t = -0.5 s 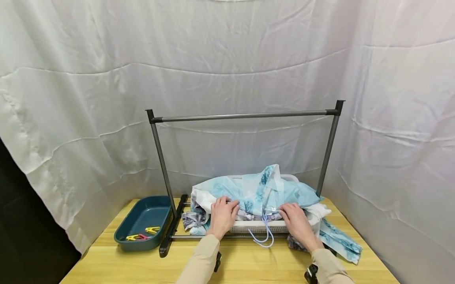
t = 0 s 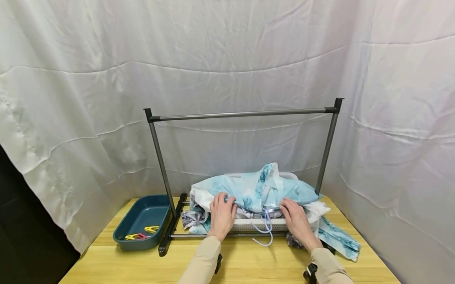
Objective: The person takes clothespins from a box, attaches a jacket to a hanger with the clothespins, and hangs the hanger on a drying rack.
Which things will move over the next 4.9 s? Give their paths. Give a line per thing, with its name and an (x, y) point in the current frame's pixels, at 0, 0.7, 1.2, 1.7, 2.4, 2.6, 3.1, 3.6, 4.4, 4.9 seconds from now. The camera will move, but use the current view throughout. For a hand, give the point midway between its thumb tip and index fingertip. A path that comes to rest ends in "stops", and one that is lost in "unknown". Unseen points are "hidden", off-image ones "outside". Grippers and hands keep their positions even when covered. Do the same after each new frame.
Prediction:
light blue and white jacket: (256, 192) (255, 188) (254, 189) (254, 188) (255, 188) (255, 188) (257, 180) (261, 171) (267, 164) (273, 160)
light blue hanger: hidden hidden (268, 180) (266, 177) (265, 173) (266, 169) (273, 163) (280, 153) (295, 139) (306, 133)
left hand: (238, 203) (237, 199) (237, 193) (234, 191) (234, 188) (233, 186) (239, 200) (238, 209) stops
right hand: (280, 207) (293, 197) (296, 189) (302, 190) (301, 189) (302, 188) (306, 184) (313, 179) (327, 174) (337, 171)

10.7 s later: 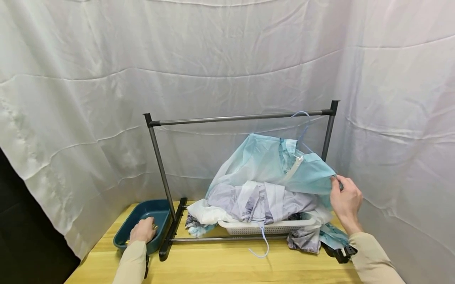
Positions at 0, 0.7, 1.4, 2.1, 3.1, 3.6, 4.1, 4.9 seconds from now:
light blue and white jacket: (269, 164) (269, 165) (266, 166) (264, 167) (263, 169) (263, 168) (264, 171) (261, 182)
light blue hanger: (302, 140) (303, 139) (296, 143) (292, 145) (292, 146) (291, 146) (283, 149) (258, 165)
yellow clothespin: (154, 227) (150, 209) (161, 195) (186, 185) (208, 175) (213, 171) (223, 172) (238, 174)
left hand: (156, 229) (154, 206) (166, 191) (190, 183) (213, 177) (217, 171) (226, 171) (239, 173)
right hand: (335, 177) (336, 178) (333, 178) (330, 178) (329, 179) (328, 179) (324, 180) (306, 183)

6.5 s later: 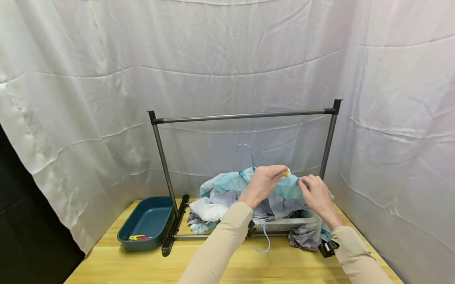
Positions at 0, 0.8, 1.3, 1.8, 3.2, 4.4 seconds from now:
light blue hanger: (253, 165) (252, 166) (251, 165) (253, 165) (263, 157) (270, 156)
yellow clothespin: (287, 173) (285, 177) (287, 175) (287, 172) (297, 169) (302, 168)
left hand: (288, 173) (285, 178) (288, 172) (288, 171) (230, 185) (172, 205)
right hand: (299, 182) (297, 182) (298, 181) (297, 180) (305, 179) (310, 180)

